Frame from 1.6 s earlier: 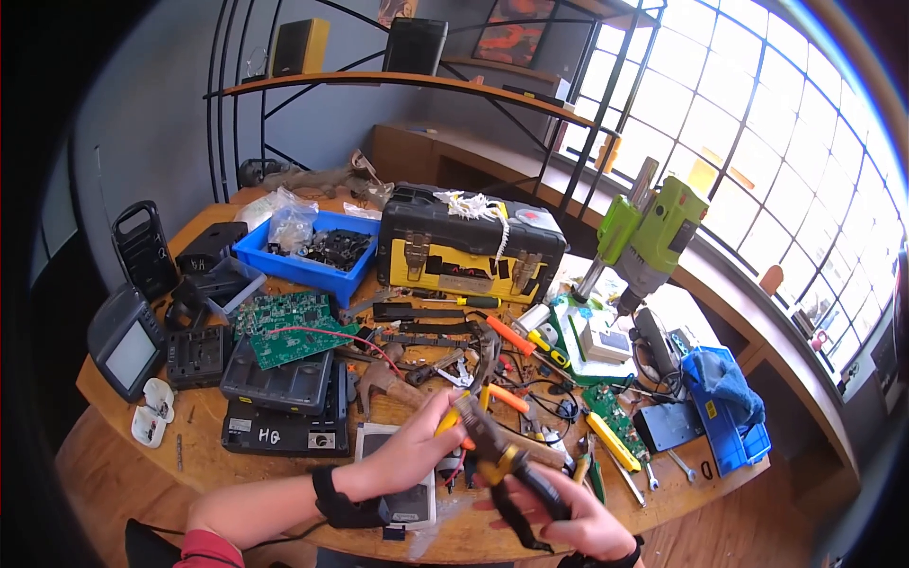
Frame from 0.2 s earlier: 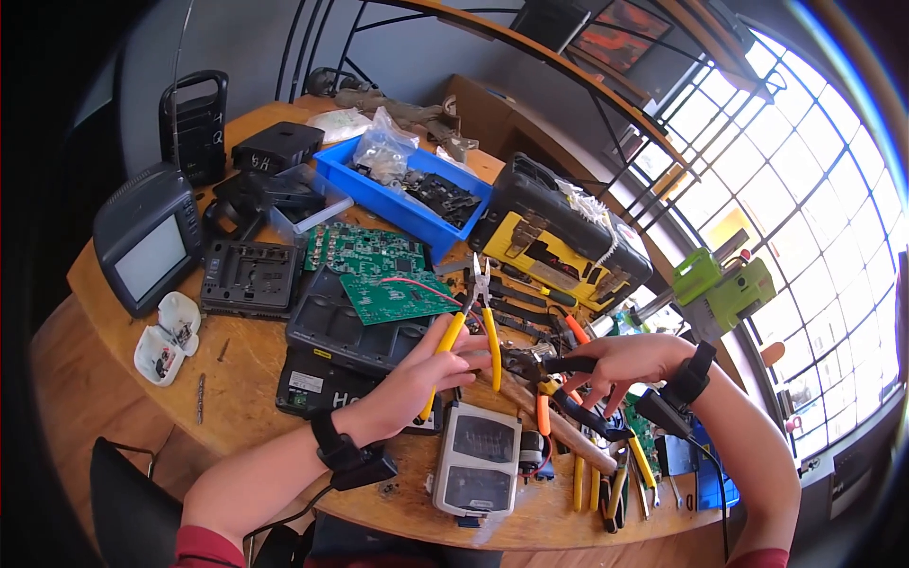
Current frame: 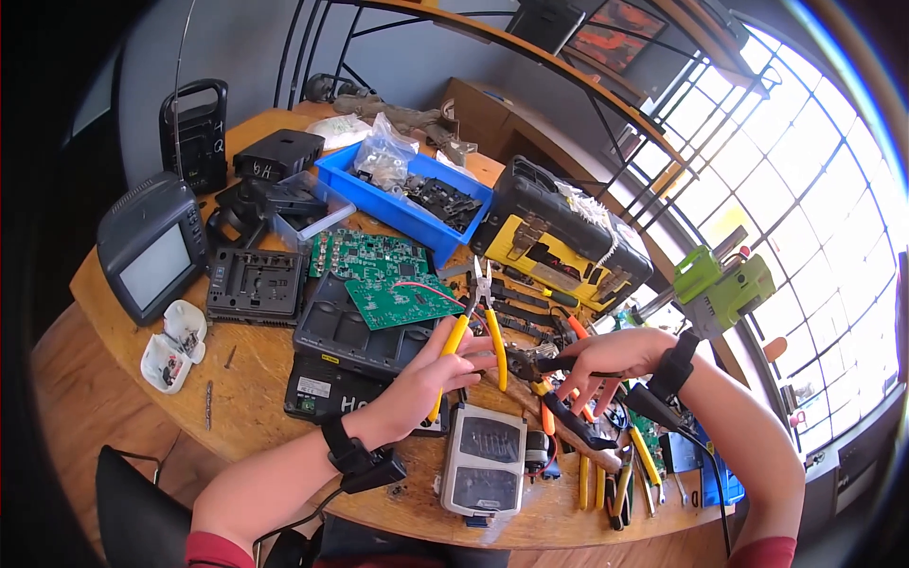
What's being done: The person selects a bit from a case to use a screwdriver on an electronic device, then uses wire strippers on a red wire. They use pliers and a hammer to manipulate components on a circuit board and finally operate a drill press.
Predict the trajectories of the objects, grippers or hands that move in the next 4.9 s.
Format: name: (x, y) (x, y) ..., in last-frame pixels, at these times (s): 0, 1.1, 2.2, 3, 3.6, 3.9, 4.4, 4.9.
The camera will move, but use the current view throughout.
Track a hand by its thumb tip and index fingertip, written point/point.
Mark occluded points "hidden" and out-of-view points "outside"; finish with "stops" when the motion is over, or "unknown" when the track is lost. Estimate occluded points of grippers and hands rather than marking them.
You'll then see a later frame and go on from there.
black-handled pliers with yellow trim: (557, 386) (571, 400) (566, 367) (611, 394) (616, 413) stops
green-and-yellow pliers: (623, 483) (623, 483) (623, 483) (623, 483) (624, 480) (654, 485) (571, 372) (547, 359)
left hand: (465, 362)/(475, 318) (463, 358)/(474, 336) (464, 356)/(465, 341) (461, 356)/(463, 348) (478, 371)/(476, 362) stops
right hand: (575, 395)/(558, 371) (576, 426)/(571, 420) (610, 397)/(580, 369) (626, 420)/(623, 396) (614, 491)/(635, 474) (654, 499)/(648, 486) (592, 392)/(601, 394) (570, 372)/(593, 376)

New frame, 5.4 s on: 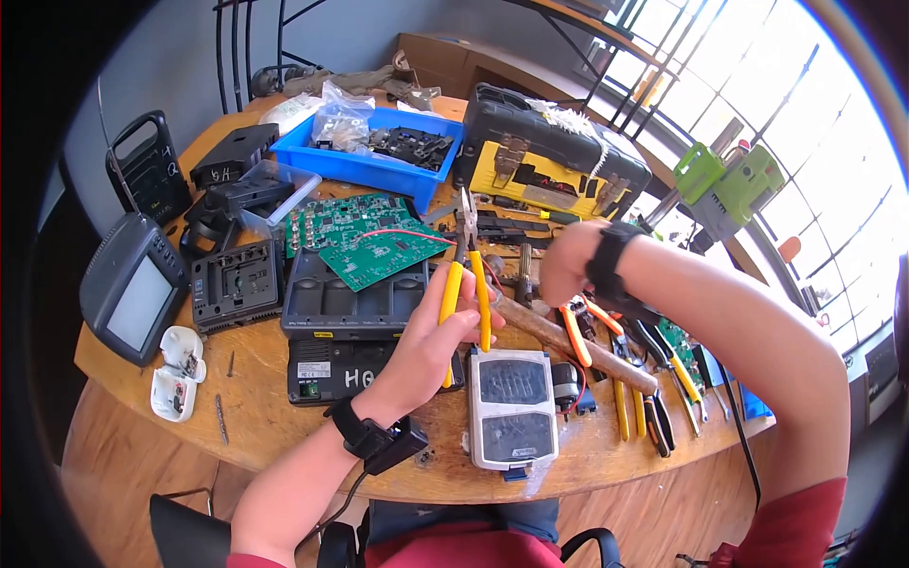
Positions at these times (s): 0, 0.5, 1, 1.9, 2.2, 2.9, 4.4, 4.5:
yellow-handled cutting pliers: (467, 270) (480, 273) (538, 305) (545, 315) (526, 313) (538, 302) (529, 310) (524, 303)
green-and-yellow pliers: (580, 292) (603, 300) (624, 313) (632, 340) (631, 326) (646, 328) (689, 315) (688, 317)
dark cylindrical part with metal rods: (524, 277) (556, 247) (558, 280) (544, 293) (547, 281) (591, 256) (644, 245) (643, 247)
left hand: (474, 313)/(472, 301) (481, 332)/(477, 287) (496, 357)/(516, 291) (511, 359)/(545, 286) (503, 355)/(516, 298) (515, 350)/(538, 288) (525, 355)/(534, 307) (522, 349)/(530, 300)
right hand: (566, 294)/(581, 292) (614, 313)/(615, 273) (621, 340)/(639, 295) (638, 342)/(643, 319) (638, 339)/(644, 311) (637, 346)/(645, 308) (701, 339)/(650, 336) (698, 343)/(651, 343)

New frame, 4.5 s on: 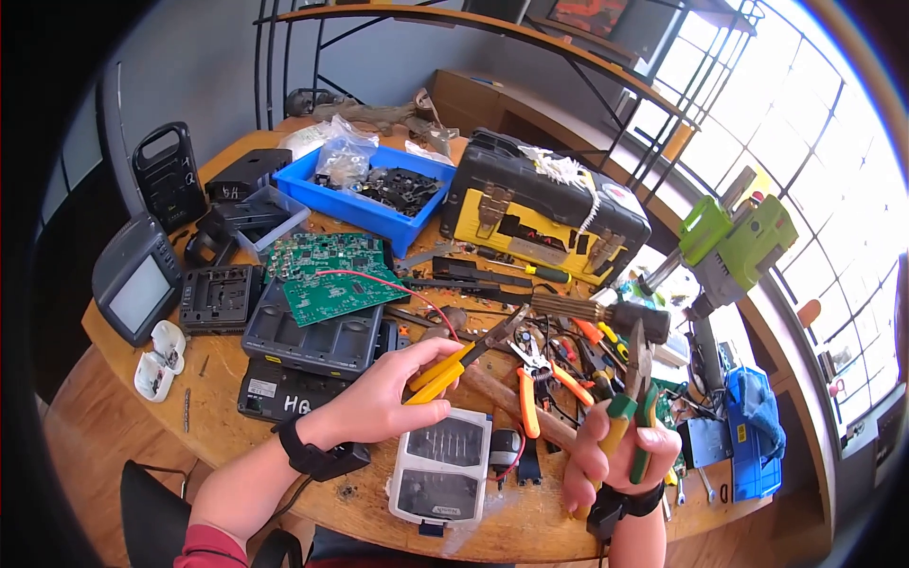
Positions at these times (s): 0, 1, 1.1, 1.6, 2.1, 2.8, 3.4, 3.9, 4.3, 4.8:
yellow-handled cutting pliers: (457, 362) (470, 380) (469, 383) (459, 372) (458, 358) (452, 359) (451, 367) (456, 364) (452, 363) (449, 353)
green-and-yellow pliers: (632, 402) (613, 424) (612, 427) (601, 417) (589, 400) (568, 408) (534, 424) (534, 429) (565, 415) (585, 400)
dark cylindrical part with metal rods: (604, 314) (586, 341) (585, 342) (573, 337) (557, 330) (547, 342) (527, 358) (526, 368) (562, 348) (592, 324)
left hand: (446, 409)/(468, 360) (460, 448)/(498, 403) (460, 457)/(499, 407) (455, 426)/(473, 385) (427, 397)/(452, 327) (409, 384)/(443, 316) (411, 393)/(441, 328) (408, 386)/(443, 335) (404, 381)/(436, 336) (413, 383)/(435, 327)
right hand: (647, 433)/(585, 426) (628, 452)/(581, 457) (632, 452)/(581, 459) (621, 441)/(564, 440) (612, 417)/(554, 407) (595, 433)/(525, 427) (539, 454)/(496, 443) (533, 463)/(501, 446) (577, 443)/(522, 442) (574, 414)/(579, 371)

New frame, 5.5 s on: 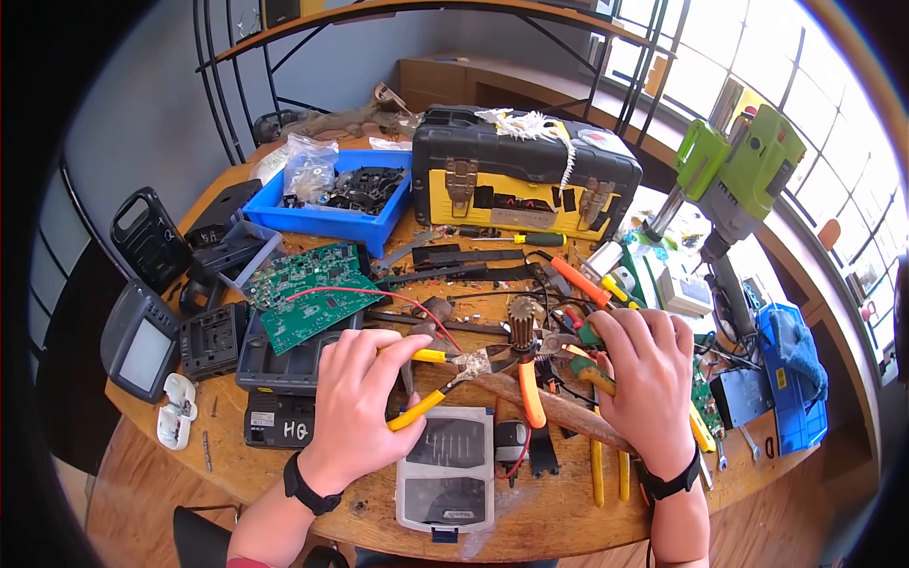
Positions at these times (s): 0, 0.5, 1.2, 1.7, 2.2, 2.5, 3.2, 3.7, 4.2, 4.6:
yellow-handled cutting pliers: (447, 372) (452, 375) (431, 287) (463, 329) (467, 341) (424, 340) (397, 361) stops
green-and-yellow pliers: (585, 356) (585, 362) (572, 365) (572, 364) (565, 372) (579, 362) (478, 292) (369, 244) (339, 216) (336, 212)
dark cylindrical part with metal rods: (523, 325) (518, 331) (504, 334) (508, 339) (500, 345) (535, 298) (488, 196) (340, 133) (340, 102) (345, 94)
left hand: (410, 405)/(424, 341) (405, 401)/(425, 343) (379, 331)/(394, 277) (416, 350)/(421, 302) (416, 360)/(429, 315) (400, 363)/(397, 321) (505, 311)/(527, 306) (387, 221)/(396, 229) (369, 214)/(365, 208) (363, 218)/(364, 207)
right hand: (613, 370)/(599, 315) (613, 376)/(601, 320) (602, 380)/(589, 336) (600, 380)/(590, 336) (591, 382)/(580, 341) (592, 380)/(589, 334) (472, 341)/(527, 248) (481, 415)/(522, 294) (574, 430)/(569, 388) (572, 415)/(569, 393)

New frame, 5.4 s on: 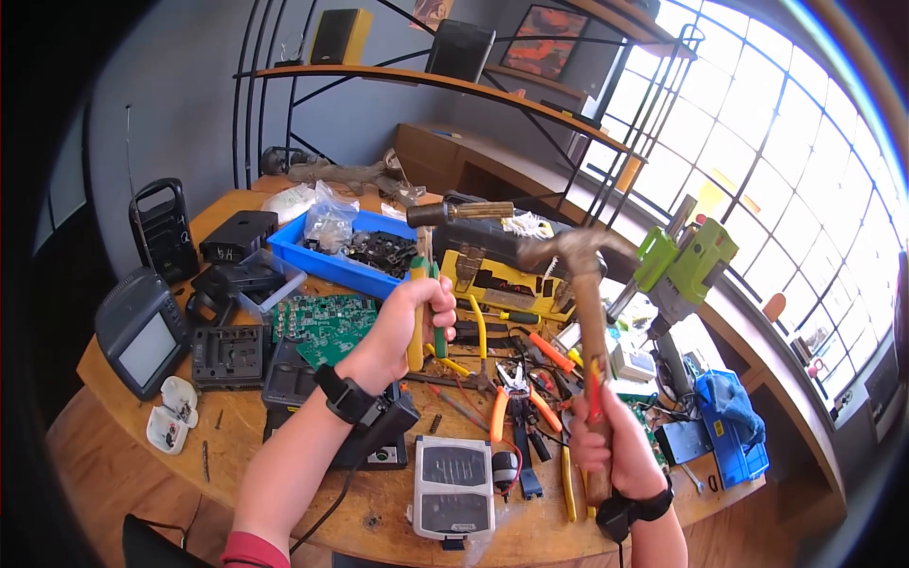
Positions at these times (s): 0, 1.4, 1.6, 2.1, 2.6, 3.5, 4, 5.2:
green-and-yellow pliers: (426, 284) (427, 284) (415, 269) (408, 254) (407, 230) (444, 267) (455, 285) (451, 279)
dark cylindrical part with metal rods: (457, 213) (458, 211) (434, 194) (429, 175) (445, 149) (481, 196) (487, 221) (482, 219)
wooden-handled claw hammer: (591, 334) (623, 300) (634, 293) (693, 211) (698, 312) (637, 303) (594, 305) (611, 300)
left hand: (441, 295)/(440, 289) (437, 294)/(442, 290) (424, 278)/(431, 276) (419, 260)/(425, 258) (422, 248)/(421, 239) (456, 283)/(458, 277) (463, 293)/(462, 288) (464, 291)/(465, 290)
right hand: (605, 381)/(580, 417) (630, 317)/(598, 346) (634, 316)/(602, 337) (687, 171)/(668, 192) (692, 291)/(666, 292) (632, 277)/(609, 296) (590, 281)/(578, 304) (610, 277)/(590, 299)

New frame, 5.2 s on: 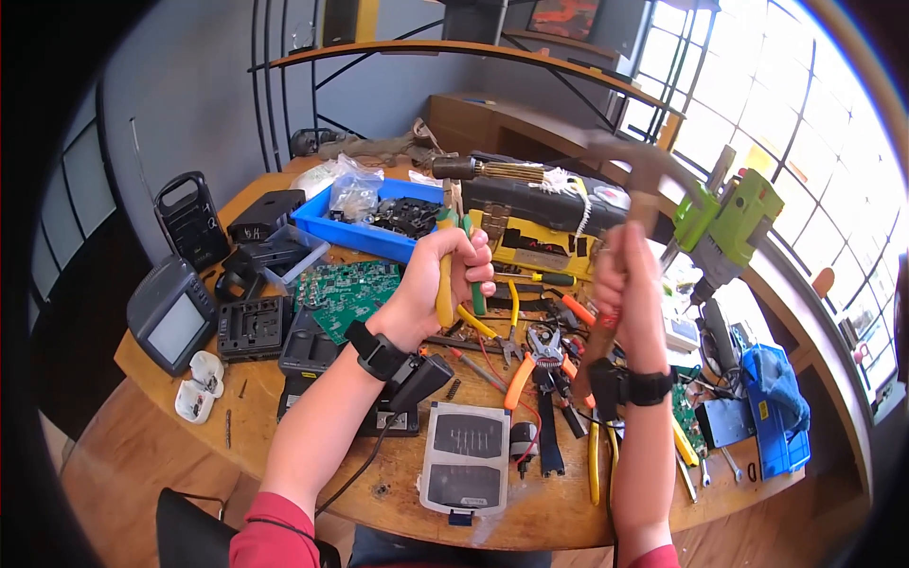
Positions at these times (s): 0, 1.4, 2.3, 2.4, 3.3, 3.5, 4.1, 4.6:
black-handled pliers with yellow trim: hidden hidden (629, 387) (625, 384) (617, 259) (646, 245) (610, 246) (605, 260)
green-and-yellow pliers: (456, 234) (455, 234) (464, 232) (474, 239) (482, 253) (475, 246) (463, 242) (478, 250)
dark cylindrical part with metal rods: (484, 169) (480, 163) (496, 162) (508, 173) (514, 184) (504, 182) (491, 178) (510, 189)
wooden-handled claw hammer: (629, 248) (629, 258) (563, 343) stops
left hand: (470, 246)/(472, 245) (469, 245)/(471, 244) (481, 249)/(484, 246) (492, 261)/(493, 256) (494, 270)/(493, 266) (489, 264)/(490, 260) (479, 260)/(484, 257) (489, 266)/(492, 262)
right hand: (635, 227)/(615, 253) (607, 252)/(620, 259) (630, 409)/(648, 384) (630, 407)/(647, 385) (606, 280)/(615, 264) (600, 267)/(607, 251) (575, 268)/(582, 252) (573, 269)/(582, 253)

